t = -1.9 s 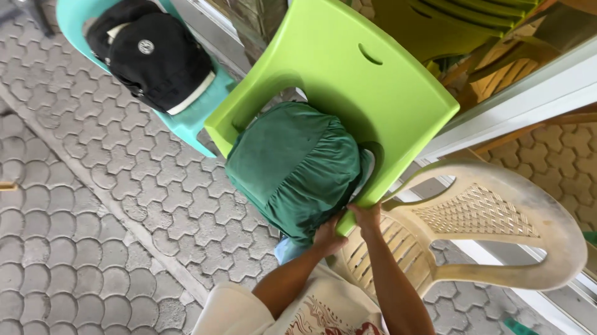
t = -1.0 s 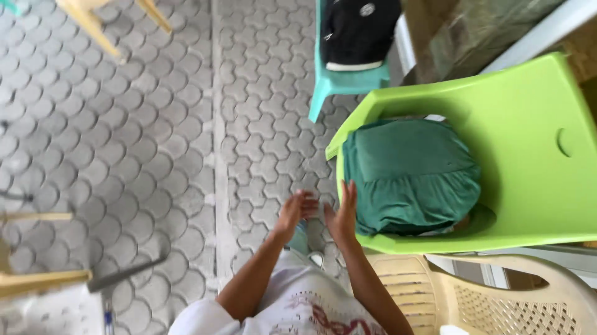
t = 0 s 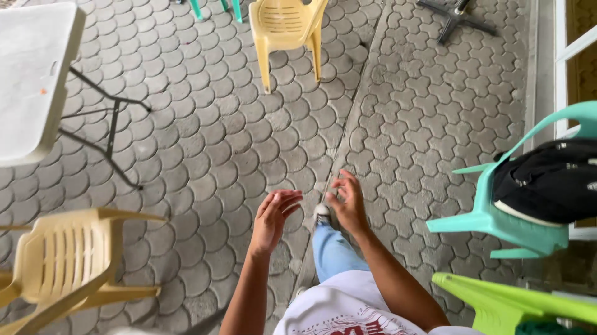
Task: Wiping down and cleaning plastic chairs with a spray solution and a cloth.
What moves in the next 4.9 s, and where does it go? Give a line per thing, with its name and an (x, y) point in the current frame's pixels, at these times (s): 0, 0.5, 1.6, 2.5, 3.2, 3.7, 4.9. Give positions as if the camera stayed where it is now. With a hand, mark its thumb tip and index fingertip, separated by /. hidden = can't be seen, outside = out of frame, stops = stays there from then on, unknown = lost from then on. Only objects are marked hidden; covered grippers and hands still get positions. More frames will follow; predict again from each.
left hand: (275, 194)/(290, 190) (243, 49)/(243, 42) outside outside outside outside outside
right hand: (326, 195)/(333, 189) (291, 44)/(299, 20) outside outside outside outside outside

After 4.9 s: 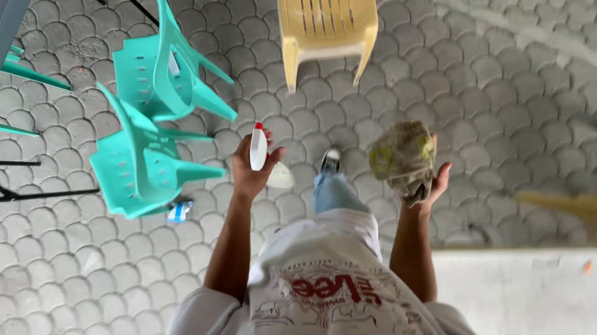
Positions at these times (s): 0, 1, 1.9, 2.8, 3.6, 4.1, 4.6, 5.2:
spray bottle with red nozzle: (267, 160) outside outside outside outside outside outside outside
olive-grey cleaning cloth: (404, 160) outside outside outside outside outside outside outside
left hand: (288, 155)/(271, 139) outside (321, 6)/(312, 8) outside outside outside outside outside
right hand: (453, 169)/(433, 144) (349, 34)/(357, 16) (350, 29)/(355, 7) (316, 42)/(307, 38) (294, 30)/(284, 9) (304, 23)/(301, 7) outside outside

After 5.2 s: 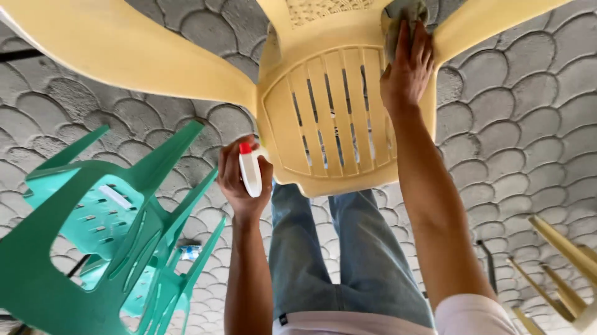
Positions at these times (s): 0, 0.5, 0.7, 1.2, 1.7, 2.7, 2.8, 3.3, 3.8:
spray bottle with red nozzle: (252, 167) (251, 165) (253, 182) (303, 179) (369, 193) (287, 121) (286, 126) (286, 121) (309, 121)
olive-grey cleaning cloth: (405, 23) (318, 35) (313, 51) (368, 170) (425, 163) (393, 138) (409, 69) (400, 136) (393, 139)
left hand: (258, 153)/(254, 137) (259, 158)/(256, 144) (260, 166)/(256, 153) (311, 183)/(315, 161) (380, 203)/(383, 182) (289, 126)/(266, 85) (291, 130)/(269, 97) (290, 142)/(273, 121) (323, 139)/(315, 135)
right hand: (386, 51)/(378, 20) (334, 77)/(325, 54) (323, 80)/(306, 59) (378, 182)/(360, 175) (428, 182)/(426, 159) (400, 149)/(382, 143) (398, 98)/(391, 77) (393, 146)/(385, 142) (386, 158)/(381, 143)

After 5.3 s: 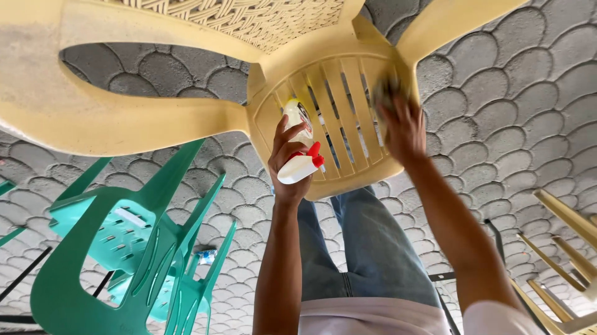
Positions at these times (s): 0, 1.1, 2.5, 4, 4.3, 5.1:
spray bottle with red nozzle: (299, 144) (308, 138) outside outside hidden hidden
olive-grey cleaning cloth: (388, 93) (433, 139) outside outside outside hidden
yellow plastic chair with lattice back: (317, 84) (317, 84) (317, 84) (317, 84) (322, 60) (299, 107)
left hand: (325, 156)/(310, 155) (338, 145)/(323, 146) outside unknown
right hand: (394, 121)/(377, 99) (413, 162)/(412, 146) outside outside outside unknown

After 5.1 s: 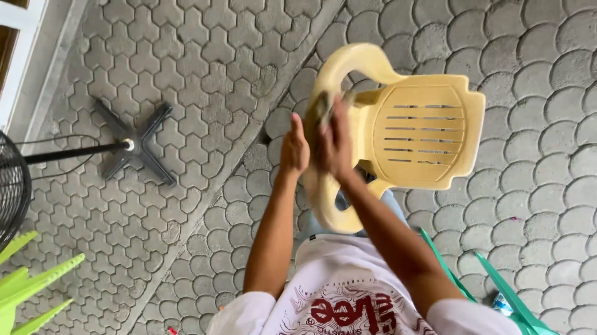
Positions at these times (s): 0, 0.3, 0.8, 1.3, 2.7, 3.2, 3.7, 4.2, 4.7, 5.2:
olive-grey cleaning cloth: (326, 110) (363, 41) (380, 77) (370, 88) (344, 174) (370, 129) (386, 120) (369, 196) (470, 160) (473, 156)
yellow plastic chair with lattice back: (392, 135) (380, 136) (379, 131) (376, 134) (379, 131) (363, 136) (360, 135) (365, 134) (330, 144) (326, 132)
left hand: (296, 112)/(313, 122) (314, 91)/(314, 104) (340, 70)/(334, 49) (332, 80)/(329, 53) (330, 138)/(310, 120) (335, 131)/(328, 112) (336, 128)/(331, 110) (337, 125)/(331, 107) (385, 151)/(387, 127) (393, 181)/(378, 170)
right hand: (324, 114)/(333, 89) (348, 57)/(362, 36) (397, 59)/(394, 69) (384, 76)/(382, 76) (352, 182)/(348, 161) (370, 130)/(373, 119) (383, 134)/(376, 123) (382, 208)/(367, 203) (471, 154)/(475, 149) (460, 154)/(475, 138)

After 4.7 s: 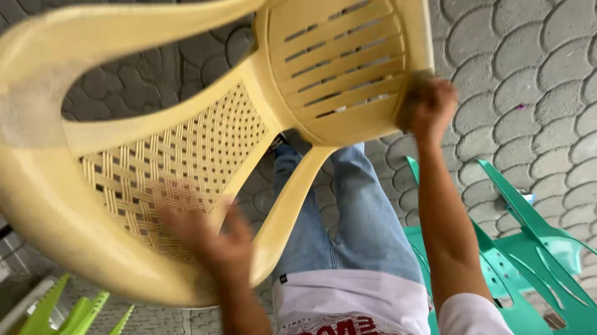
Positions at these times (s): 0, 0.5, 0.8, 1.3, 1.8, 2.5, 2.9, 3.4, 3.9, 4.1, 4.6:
olive-grey cleaning cloth: (414, 98) (421, 84) (333, 158) (266, 97) (360, 74) (376, 75) (291, 138) (343, 105) (342, 99) (352, 75) (426, 33)
yellow plastic chair with lattice back: (261, 102) (269, 92) (227, 107) (193, 114) (186, 121) (193, 84) (207, 71) (233, 87) (233, 90) (235, 83) (222, 42)
left hand: (224, 197)/(189, 177) (311, 168)/(292, 156) (299, 83)/(254, 71) (249, 117)/(221, 93) (230, 151)/(206, 131) (234, 124)/(214, 99) (272, 65)/(263, 60) (322, 116)/(304, 78) (282, 44)/(243, 17) (317, 37)/(251, 10) (272, 22)/outside
right hand: (414, 88)/(417, 78) (399, 91)/(420, 51) (313, 179)/(335, 142) (273, 108)/(260, 100) (346, 82)/(339, 80) (365, 84)/(361, 83) (279, 151)/(282, 134) (313, 113)/(350, 84) (334, 128)/(329, 109) (339, 98)/(335, 83) (418, 39)/(416, 37)

